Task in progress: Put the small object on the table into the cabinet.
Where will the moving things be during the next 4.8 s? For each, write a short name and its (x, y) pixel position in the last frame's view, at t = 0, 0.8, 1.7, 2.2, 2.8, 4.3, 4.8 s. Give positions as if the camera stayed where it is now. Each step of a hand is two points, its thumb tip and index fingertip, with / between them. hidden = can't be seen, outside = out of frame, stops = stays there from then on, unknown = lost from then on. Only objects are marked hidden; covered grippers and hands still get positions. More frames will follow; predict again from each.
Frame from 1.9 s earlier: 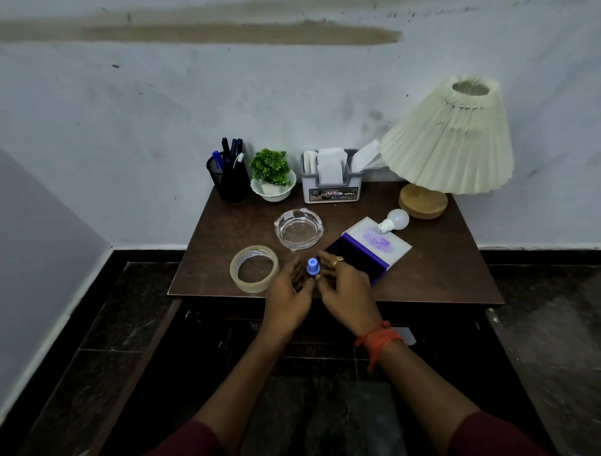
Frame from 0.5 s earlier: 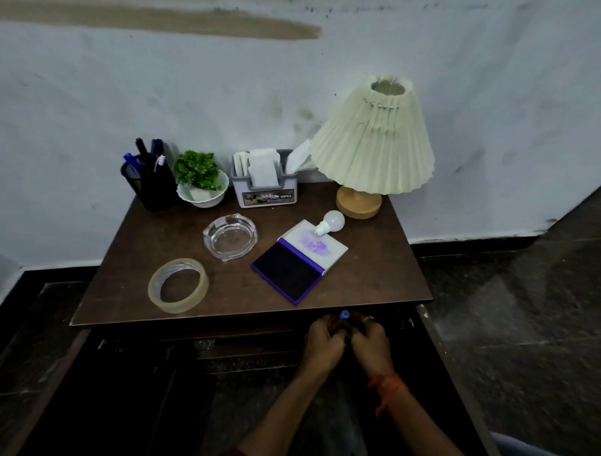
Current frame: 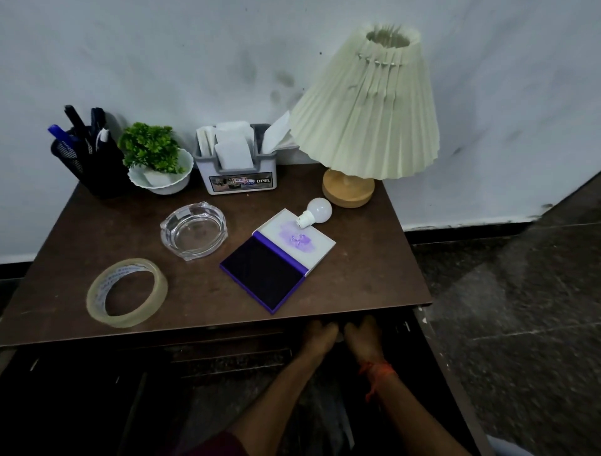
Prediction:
white light bulb: (316, 212) (316, 212) (316, 212) (317, 212) (260, 236) (226, 332) hidden
left hand: (334, 327)/(333, 321) (309, 367)/(313, 330) (293, 206)/(300, 194) (309, 196)/(315, 195) (240, 226)/(253, 220) (222, 329)/(224, 335) unknown
right hand: (346, 330)/(344, 321) (336, 361)/(341, 336) (339, 222)/(334, 219) (337, 207)/(325, 209) (284, 230)/(276, 225) (246, 331)/(236, 321) (254, 327)/(256, 320)

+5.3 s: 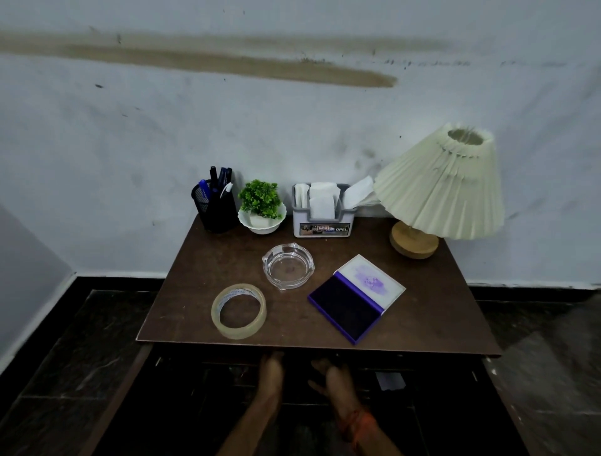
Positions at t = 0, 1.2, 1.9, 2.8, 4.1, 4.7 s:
purple stamp pad with white lid: (357, 296) (357, 296) (356, 294) (343, 301) (353, 316) (361, 374)
left hand: (278, 354)/(291, 354) (340, 354)/(331, 319) (326, 336)/(320, 314) (327, 334)/(325, 314) (349, 360)/(333, 326) (344, 436)/(325, 380)
right hand: (319, 370)/(315, 360) (416, 312)/(406, 295) (406, 291)/(402, 275) (357, 343)/(348, 319) (385, 334)/(380, 318) (387, 416)/(388, 389)

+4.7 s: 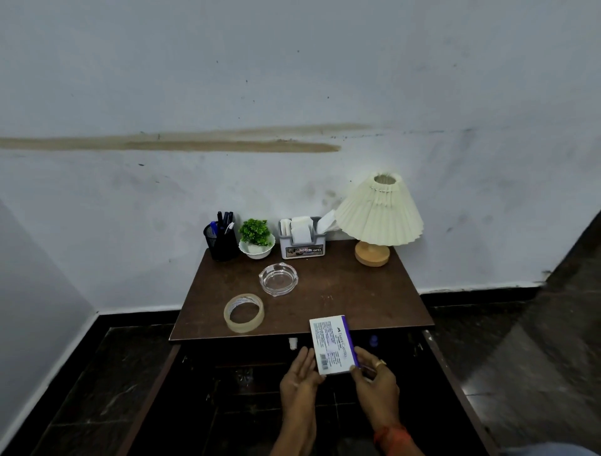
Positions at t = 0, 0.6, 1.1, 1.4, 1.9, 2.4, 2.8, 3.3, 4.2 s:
purple stamp pad with white lid: (333, 344) (336, 374) (338, 360) (337, 353) (338, 349) (330, 344) stops
roll of clear tape: (244, 313) (244, 313) (244, 313) (244, 313) (244, 313) (244, 313) (244, 313) (244, 313) (248, 326)
left hand: (322, 383)/(308, 352) (324, 420)/(313, 383) (325, 393)/(316, 362) (326, 372)/(321, 349) (323, 351)/(323, 351) (323, 364)/(319, 349) (290, 389)/(283, 359) (235, 350)/(225, 326) (240, 349)/(225, 327)
right hand: (352, 370)/(352, 352) (353, 403)/(355, 382) (355, 388)/(355, 370) (352, 371)/(352, 357) (349, 363)/(347, 356) (345, 369)/(345, 353) (314, 373)/(314, 355) (272, 346)/(274, 326) (262, 340)/(262, 317)

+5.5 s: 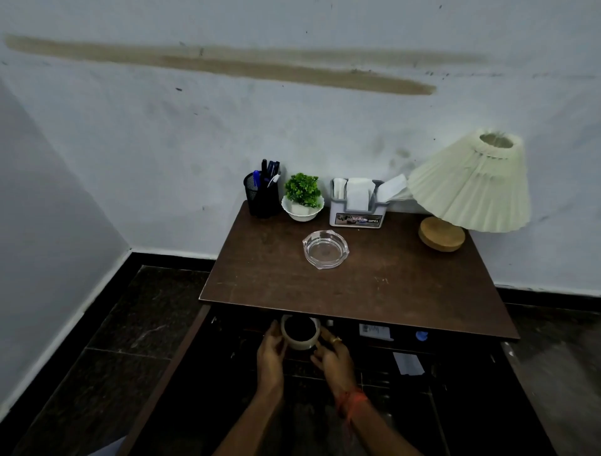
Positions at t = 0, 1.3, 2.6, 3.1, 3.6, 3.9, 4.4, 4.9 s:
glass ashtray: (325, 249) (325, 249) (325, 249) (325, 261) (308, 287) (290, 318) (275, 371) (262, 361)
left hand: (276, 335)/(280, 322) (285, 347)/(282, 326) (292, 251)/(291, 244) (302, 263)/(298, 252) (278, 291)/(274, 276) (259, 332)/(254, 305) (241, 383)/(240, 357) (238, 368)/(235, 349)
right hand: (317, 352)/(315, 329) (317, 365)/(316, 340) (347, 265)/(352, 252) (348, 277)/(345, 261) (332, 309)/(330, 287) (317, 341)/(313, 315) (301, 390)/(300, 368) (285, 379)/(285, 358)

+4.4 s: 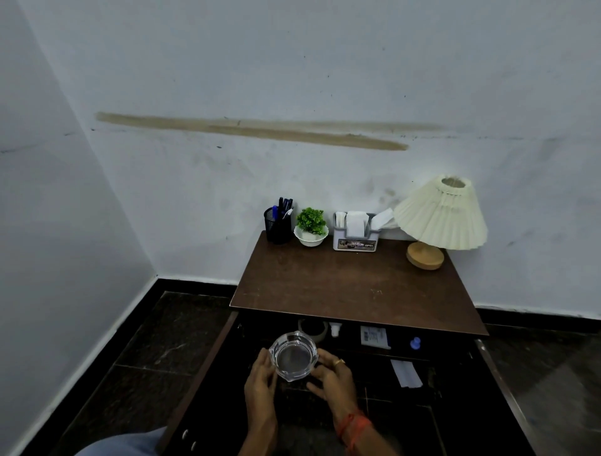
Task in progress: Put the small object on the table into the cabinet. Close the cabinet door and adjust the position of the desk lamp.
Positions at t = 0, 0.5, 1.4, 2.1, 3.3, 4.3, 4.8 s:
glass ashtray: (293, 355) (281, 353) (280, 330) hidden (281, 328) stops
dark wooden cabinet door: (493, 404) (493, 404) (493, 404) (493, 404) (493, 404) (484, 423) (456, 426)
left hand: (266, 367)/(264, 350) (261, 361)/(258, 348) (268, 337)/(270, 327) (264, 328)/(271, 322) (320, 386)/(312, 363) (322, 392)/(314, 365) (320, 401)/(314, 372)
right hand: (313, 372)/(312, 354) (299, 370)/(299, 353) (298, 349)/(295, 336) (290, 344)/(290, 333) (417, 394)/(413, 366) (511, 441)/outside outside

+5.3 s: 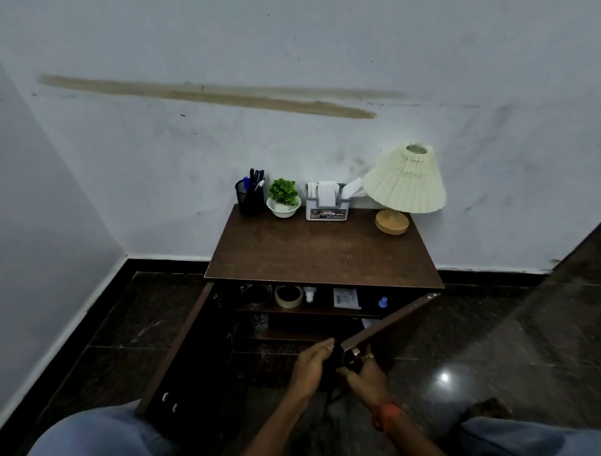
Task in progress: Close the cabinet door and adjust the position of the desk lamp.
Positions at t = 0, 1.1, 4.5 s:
dark wooden cabinet door: (385, 338) (383, 319) (375, 315)
left hand: (328, 352)/(335, 342) (335, 306)/(323, 294) unknown
right hand: (336, 372)/(354, 349) (332, 326)/(335, 307) unknown

